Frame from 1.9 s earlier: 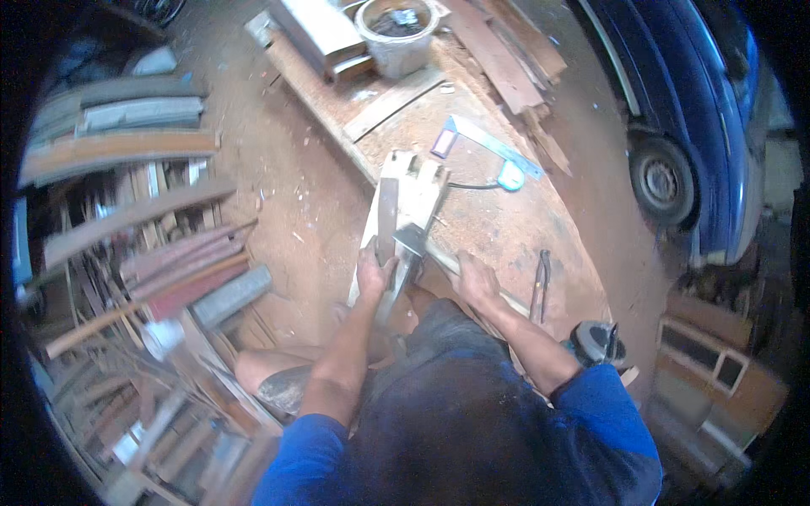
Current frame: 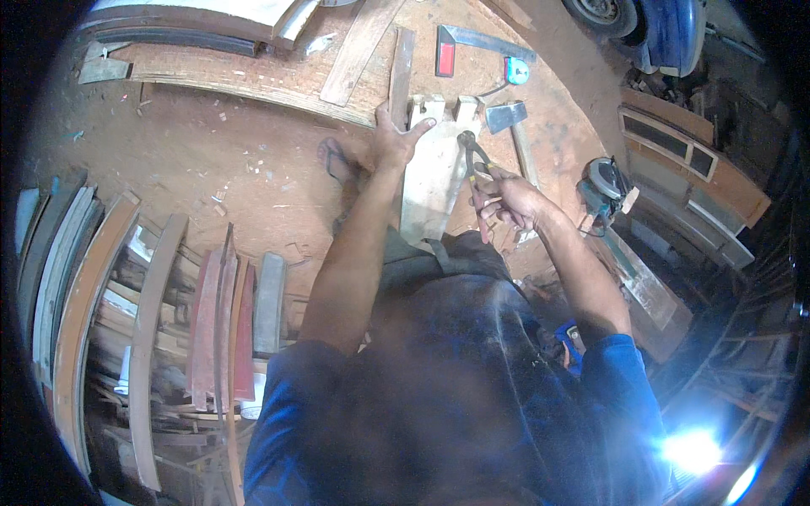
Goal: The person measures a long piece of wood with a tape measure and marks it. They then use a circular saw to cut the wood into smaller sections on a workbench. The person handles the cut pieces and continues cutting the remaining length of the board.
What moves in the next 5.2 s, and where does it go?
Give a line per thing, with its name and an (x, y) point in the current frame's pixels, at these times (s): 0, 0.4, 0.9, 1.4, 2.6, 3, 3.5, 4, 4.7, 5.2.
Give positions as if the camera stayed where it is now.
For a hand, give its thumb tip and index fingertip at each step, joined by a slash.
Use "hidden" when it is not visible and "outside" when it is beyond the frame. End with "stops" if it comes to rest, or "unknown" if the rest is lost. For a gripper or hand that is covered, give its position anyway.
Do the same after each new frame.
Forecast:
short dark brown wooden slat: (401, 78) (400, 76) (400, 74) (401, 72) (378, 21) (388, 17) (612, 142) (610, 174) (633, 202) (625, 194)
short pale wooden slat: (359, 48) (359, 48) (359, 48) (359, 48) (359, 48) (359, 48) (590, 120) (603, 153) (607, 139) (601, 131)
long-handled pincers: (482, 177) (485, 173) (476, 165) (495, 147) (468, 38) (556, 107) (555, 116) stops
left hand: (435, 124)/(389, 103) (432, 123)/(384, 102) (430, 123)/(382, 104) (429, 118)/(385, 100) (362, 75)/(344, 49) (375, 63)/(348, 38) (591, 195)/(574, 166) (606, 198)/(590, 178) (640, 211)/(622, 187) (631, 199)/(615, 179)
right hand: (485, 187)/(483, 192) (478, 183)/(478, 186) (479, 189)/(483, 172) (508, 165)/(501, 147) (467, 75)/(462, 73) (551, 112)/(558, 113) (607, 180)/(596, 151) (625, 203)/(613, 191) (632, 218)/(632, 193) (629, 212)/(628, 184)

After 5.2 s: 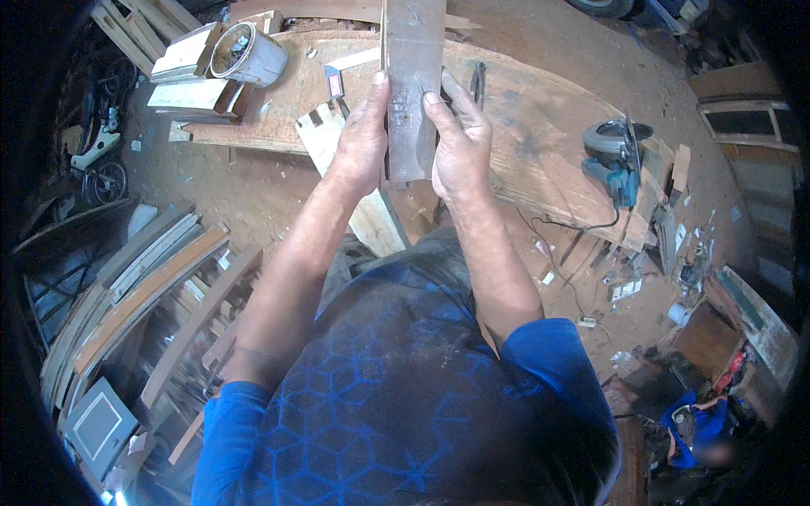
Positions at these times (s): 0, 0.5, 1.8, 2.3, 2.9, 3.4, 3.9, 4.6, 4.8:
long pale wooden board with mortise holes: (372, 215) (372, 215) (365, 185) (343, 185) (347, 192) (347, 198) (350, 198) (363, 190) (373, 191)
short dark brown wooden slat: (414, 82) (365, 71) hidden hidden hidden hidden hidden hidden hidden
hatchet with wooden handle: (361, 110) (361, 110) (361, 110) (427, 117) (474, 131) (481, 132) (479, 132) (475, 129) (528, 146)
left hand: (379, 77)/(415, 82) (362, 82)/(370, 79) (327, 151)/(329, 152) (298, 218)/(302, 231) (321, 127)/(288, 124) (325, 127)/(295, 125) (325, 129)/(301, 127) (372, 211)/(367, 207) (382, 262)/(385, 262)
right hand: (429, 96)/(431, 72) (384, 86)/(384, 67) (383, 88)/(394, 78) (433, 135)/(433, 119) (471, 156)/(483, 137) (474, 155)/(486, 138) (474, 156)/(488, 139) (445, 145)/(455, 121) (347, 112)/(359, 92)

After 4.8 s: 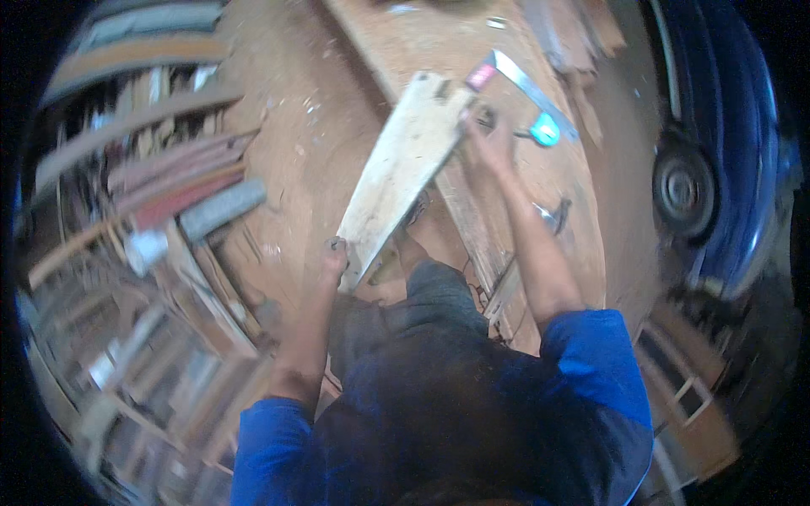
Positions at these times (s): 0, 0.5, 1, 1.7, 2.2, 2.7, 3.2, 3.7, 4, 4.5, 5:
long pale wooden board with mortise holes: (395, 177) (366, 243) (419, 283) (421, 273) (435, 263) (415, 274) (411, 232) (421, 211) (429, 239) (434, 242) (451, 242)
blue and pink tape measure: (544, 130) (544, 130) (544, 130) (544, 130) (544, 130) (544, 130) (544, 130) (544, 130) (544, 130) (551, 168) (469, 329)
left hand: (344, 236)/(343, 235) (377, 278)/(380, 277) (380, 304)/(393, 289) (378, 302)/(392, 274) (373, 299)/(384, 286) (356, 304)/(356, 298) (404, 233)/(385, 224) (399, 208)/(392, 205) (421, 269)/(395, 263) (414, 286)/(397, 274) (419, 279)/(420, 269)
right hand: (465, 118)/(487, 108) (452, 80)/(463, 70) (578, 177)/(583, 163) (626, 172)/(627, 159) (577, 182)/(601, 188) (601, 182)/(594, 162) (515, 99)/(535, 96) (549, 268)/(569, 258) (547, 247)/(570, 236) (540, 163)/(559, 152) (466, 311)/(484, 301)

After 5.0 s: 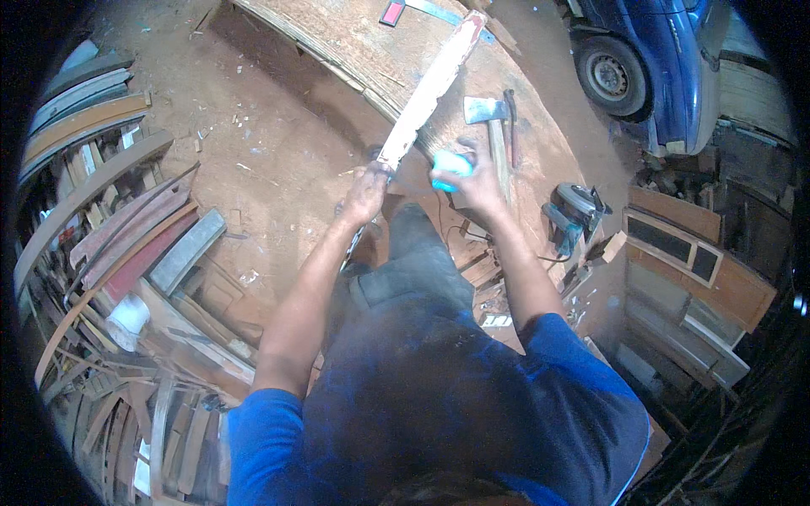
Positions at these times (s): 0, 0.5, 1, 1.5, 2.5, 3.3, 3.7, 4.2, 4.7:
long pale wooden board with mortise holes: (402, 137) (413, 131) (403, 149) (400, 145) (397, 145) (340, 103) (352, 110) (353, 141) (353, 141)
blue and pink tape measure: (451, 171) (387, 192) (480, 138) (487, 142) (510, 170) (539, 171) (531, 170) (474, 136) (404, 45)
left hand: (384, 166)/(383, 168) (378, 162)/(388, 171) (399, 177)/(380, 151) (392, 176)/(378, 151) (395, 178)/(374, 156) (363, 136)/(334, 121) (413, 130)/(393, 101) (458, 143)/(457, 144) (342, 178)/(346, 182)
right hand: (441, 164)/(454, 151) (390, 198)/(392, 169) (479, 137)/(485, 116) (483, 138)/(492, 112) (498, 167)/(519, 140) (525, 168)/(539, 170) (519, 171)/(540, 170) (467, 145)/(463, 135) (411, 49)/(403, 31)

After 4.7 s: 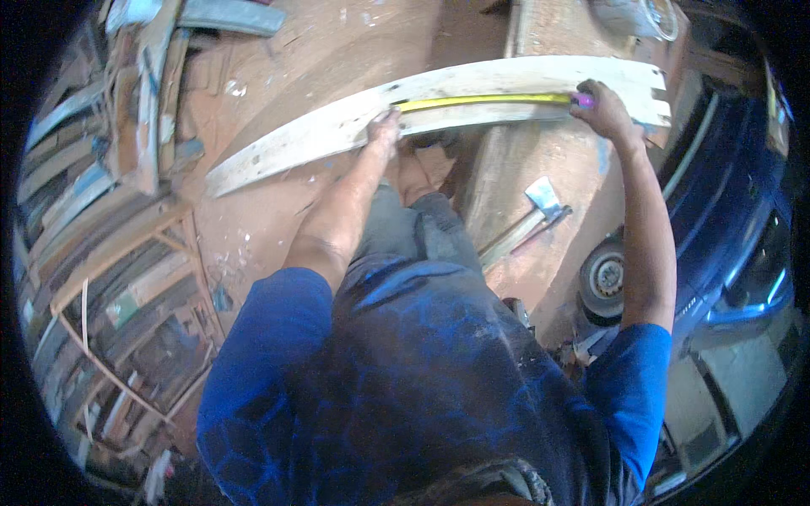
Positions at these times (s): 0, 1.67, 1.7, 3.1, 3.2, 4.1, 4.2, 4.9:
long pale wooden board with mortise holes: (424, 101) (424, 101) (424, 101) (480, 85) (493, 86) (514, 85) (518, 86) (517, 95)
blue and pink tape measure: (582, 100) (571, 169) (565, 182) (545, 240) stops
teal circular saw: (516, 314) (516, 314) (516, 314) (595, 318) (625, 288) (640, 205) (624, 214) (641, 214)
left hand: (400, 108)/(395, 113) (423, 114)/(422, 114) (428, 119)/(427, 119) (484, 73)/(467, 56) (513, 71)/(495, 47) (533, 123)/(550, 66) (527, 127)/(542, 70) (529, 135)/(539, 79)
right hand: (569, 105)/(579, 90) (570, 183)/(583, 157) (558, 194)/(572, 169) (591, 321)/(585, 318) (620, 307)/(613, 297) (620, 229)/(622, 213) (602, 242)/(600, 228) (623, 238)/(626, 223)

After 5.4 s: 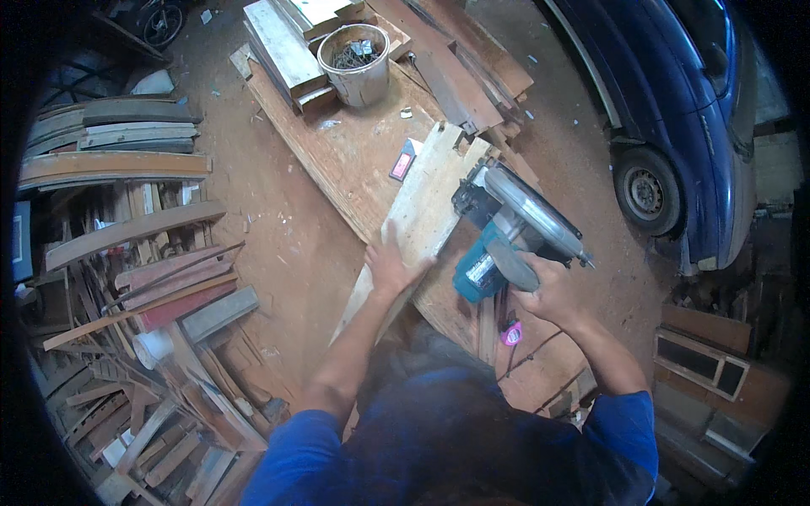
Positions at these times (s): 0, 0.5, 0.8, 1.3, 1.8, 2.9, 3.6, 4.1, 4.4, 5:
long pale wooden board with mortise holes: (408, 231) (411, 229) (411, 226) (408, 229) (409, 259) (407, 303) (407, 303) (408, 310) (434, 268) (448, 242)
teal circular saw: (509, 234) (505, 225) (503, 223) (496, 220) (488, 216) (551, 275) (568, 427) (565, 490) (579, 468) (607, 442)
left hand: (432, 262)/(385, 223) (420, 232)/(389, 219) (420, 230)/(390, 216) (423, 233)/(391, 218) (432, 240)/(400, 224) (378, 403)/(379, 375) unknown
right hand: (513, 289)/(516, 255) (510, 278)/(508, 247) (507, 277)/(507, 246) (497, 271)/(496, 240) (492, 269)/(491, 235) (548, 323)/(553, 275) (594, 482)/(601, 469) (607, 476)/(613, 464) (616, 464)/(620, 457) (628, 449)/(630, 440)

